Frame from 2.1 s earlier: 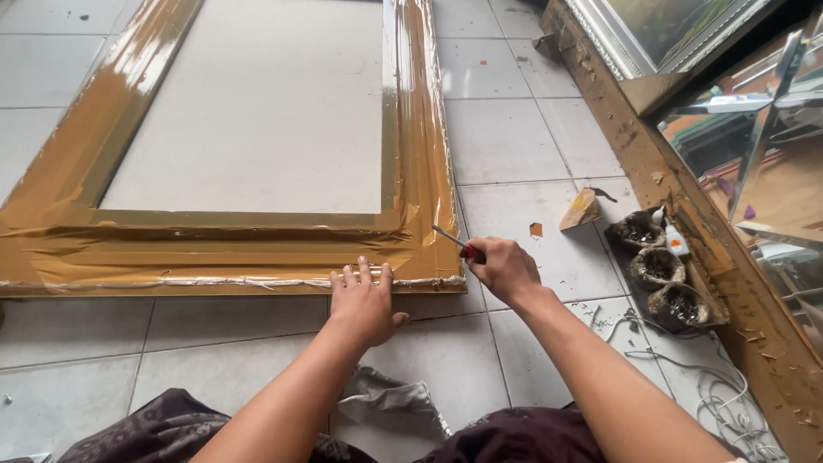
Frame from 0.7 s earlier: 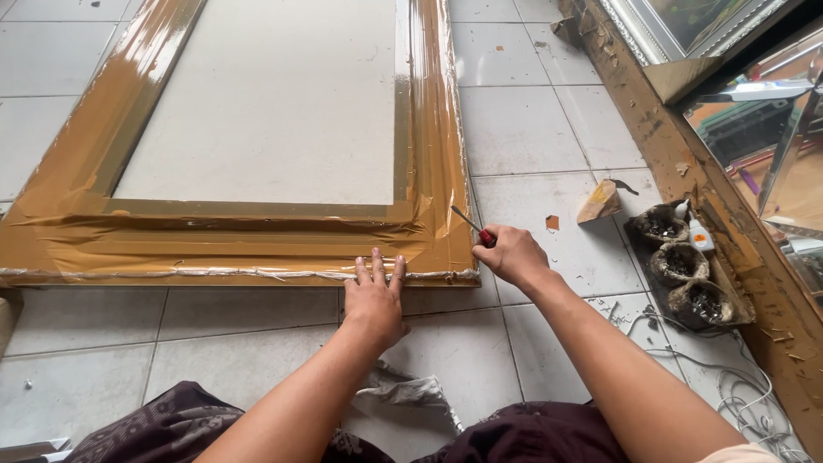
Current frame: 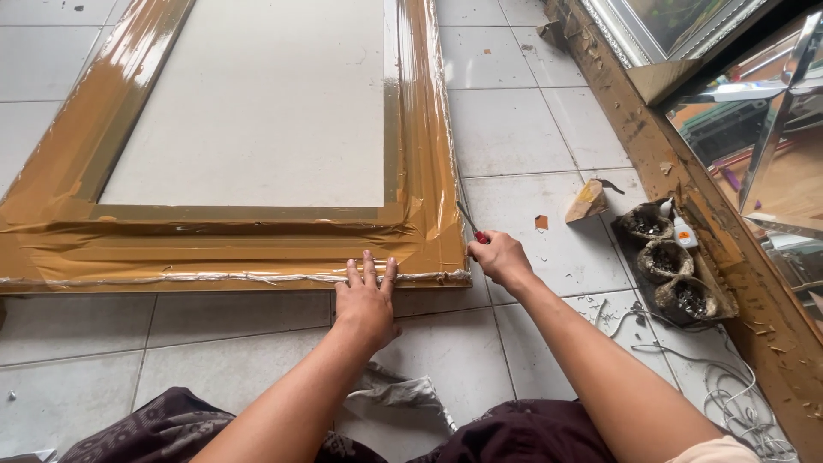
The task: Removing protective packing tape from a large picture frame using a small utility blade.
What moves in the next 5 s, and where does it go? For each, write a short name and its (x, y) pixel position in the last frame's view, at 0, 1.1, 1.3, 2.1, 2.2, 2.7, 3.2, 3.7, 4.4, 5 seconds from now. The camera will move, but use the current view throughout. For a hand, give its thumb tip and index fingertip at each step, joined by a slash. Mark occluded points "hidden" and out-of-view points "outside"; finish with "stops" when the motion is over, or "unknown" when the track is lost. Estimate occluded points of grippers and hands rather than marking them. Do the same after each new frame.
red-handled blade tool: (481, 237) (609, 279) (516, 255) (498, 267) (508, 277) (511, 296) (497, 305) (491, 309) (489, 309) (499, 298)
right hand: (471, 250)/(476, 255) (597, 289)/(599, 298) (508, 270)/(508, 266) (485, 279)/(492, 268) (507, 289)/(499, 278) (510, 303)/(499, 290) (501, 319)/(489, 299) (492, 317)/(490, 300) (485, 289)/(476, 309) (495, 300)/(502, 307)

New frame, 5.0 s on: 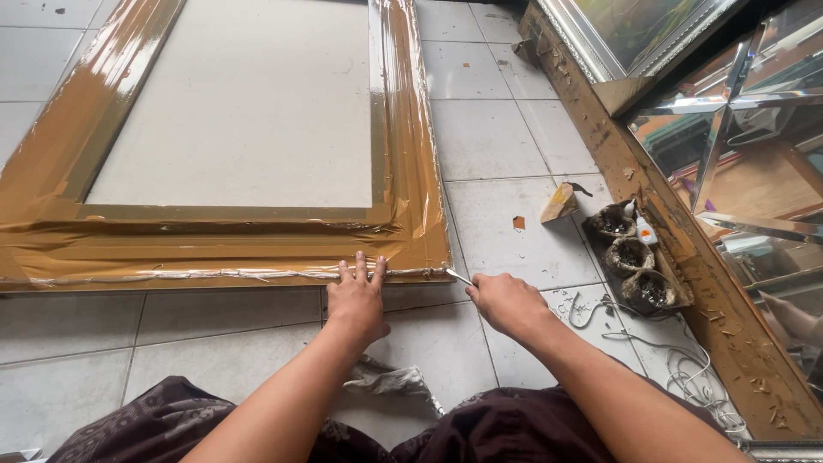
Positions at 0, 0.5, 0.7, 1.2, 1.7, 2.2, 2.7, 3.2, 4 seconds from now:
red-handled blade tool: (475, 287) (473, 286) (476, 286) (474, 283) (465, 292) (457, 291) (481, 249) (462, 264) (460, 252)
right hand: (471, 288)/(477, 296) (470, 288)/(475, 292) (473, 285)/(476, 288) (476, 287)/(480, 291) (458, 290)/(467, 308) (449, 265)/(454, 295) (473, 259)/(482, 269) (450, 269)/(455, 272) (433, 260)/(439, 260)

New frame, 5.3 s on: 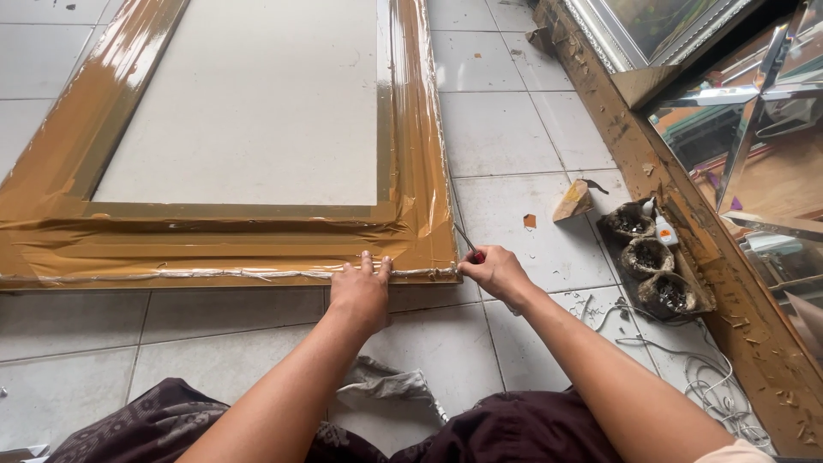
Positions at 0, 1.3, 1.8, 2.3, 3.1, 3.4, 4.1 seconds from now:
red-handled blade tool: (476, 255) (475, 260) (476, 261) (489, 243) (528, 254) (596, 280) (468, 253)
right hand: (460, 267)/(462, 274) (456, 279)/(461, 274) (460, 275)/(468, 280) (474, 246)/(474, 261) (518, 273)/(523, 274) (583, 300)/(582, 299) (450, 263)/(459, 255)

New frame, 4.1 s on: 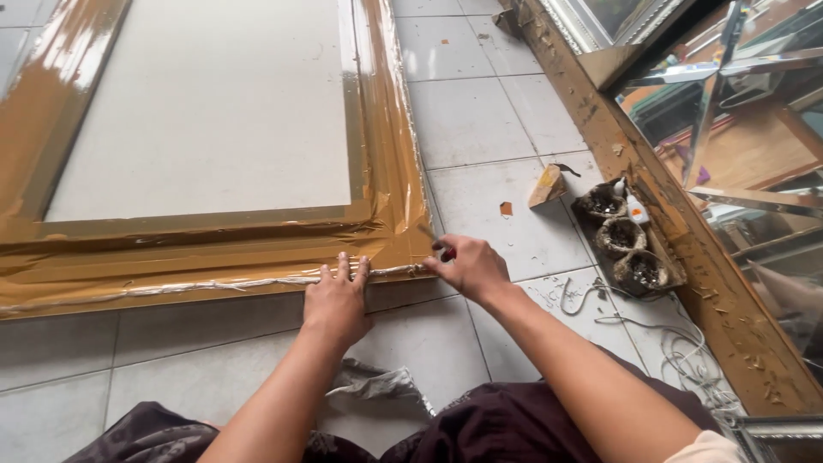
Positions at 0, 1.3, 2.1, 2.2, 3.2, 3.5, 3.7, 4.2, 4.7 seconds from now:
red-handled blade tool: (442, 248) (438, 253) (549, 252) (573, 266) (449, 289) (474, 273) (478, 282) (469, 280) (463, 284)
right hand: (424, 259)/(434, 251) (427, 265)/(438, 271) (535, 271)/(538, 268) (563, 286)/(567, 285) (441, 310)/(434, 302) (483, 281)/(479, 286) (482, 284)/(474, 286) (472, 287)/(459, 280) (468, 283)/(450, 291)

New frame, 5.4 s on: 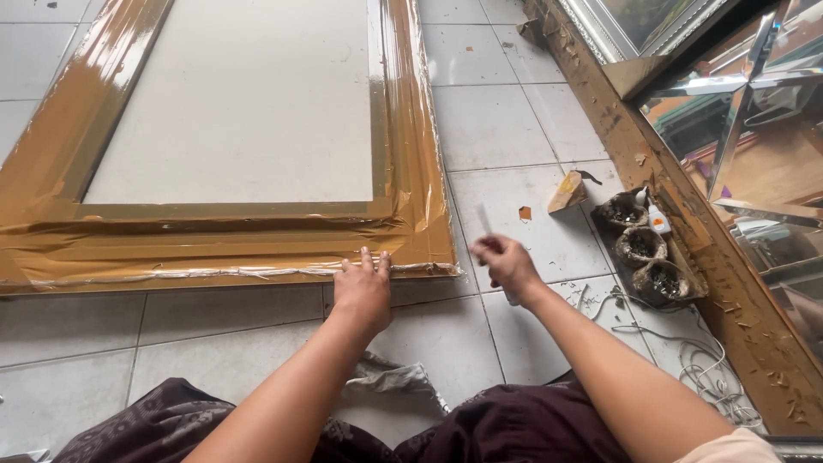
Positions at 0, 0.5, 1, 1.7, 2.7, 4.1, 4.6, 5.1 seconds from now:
red-handled blade tool: (492, 246) (469, 254) (468, 263) (473, 260) (466, 257) (594, 260) (477, 257) (499, 246)
right hand: (470, 247)/(475, 248) (457, 264)/(459, 266) (452, 277)/(465, 277) (457, 274)/(459, 270) (456, 271)/(465, 270) (567, 273)/(584, 284) (456, 282)/(464, 271) (475, 249)/(493, 262)

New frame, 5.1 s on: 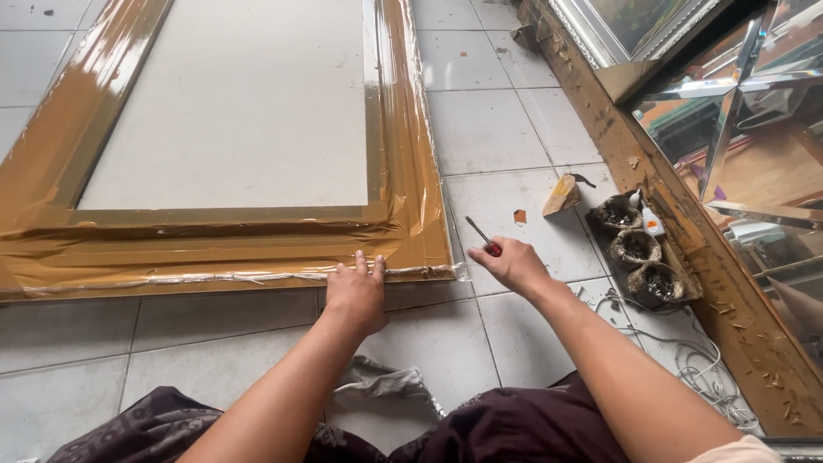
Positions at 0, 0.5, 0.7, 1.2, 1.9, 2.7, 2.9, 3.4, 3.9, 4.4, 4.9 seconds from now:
red-handled blade tool: (494, 247) (474, 246) (498, 233) (505, 256) (490, 299) (497, 308) (495, 307) (496, 307) (487, 319) (481, 315) (537, 276)
large picture frame wrapped in brown tape: (239, 113) (247, 112) (261, 110) (266, 100) (263, 122) stops
left hand: (385, 319)/(377, 260) (395, 309)/(388, 256) (392, 307)/(393, 253) (393, 314)/(391, 256) (351, 221)/(314, 209) (414, 240)/(389, 208) (415, 239)/(390, 213) (413, 244)/(390, 213) (415, 253)/(390, 208) (425, 252)/(395, 210) (425, 254)/(395, 210)
right hand: (470, 250)/(488, 263) (459, 269)/(463, 263) (479, 252)/(485, 246) (501, 257)/(499, 256) (488, 289)/(484, 284) (497, 302)/(497, 291) (495, 307)/(494, 290) (492, 309)/(485, 302) (486, 288)/(467, 310) (493, 276)/(478, 301) (553, 241)/(539, 254)

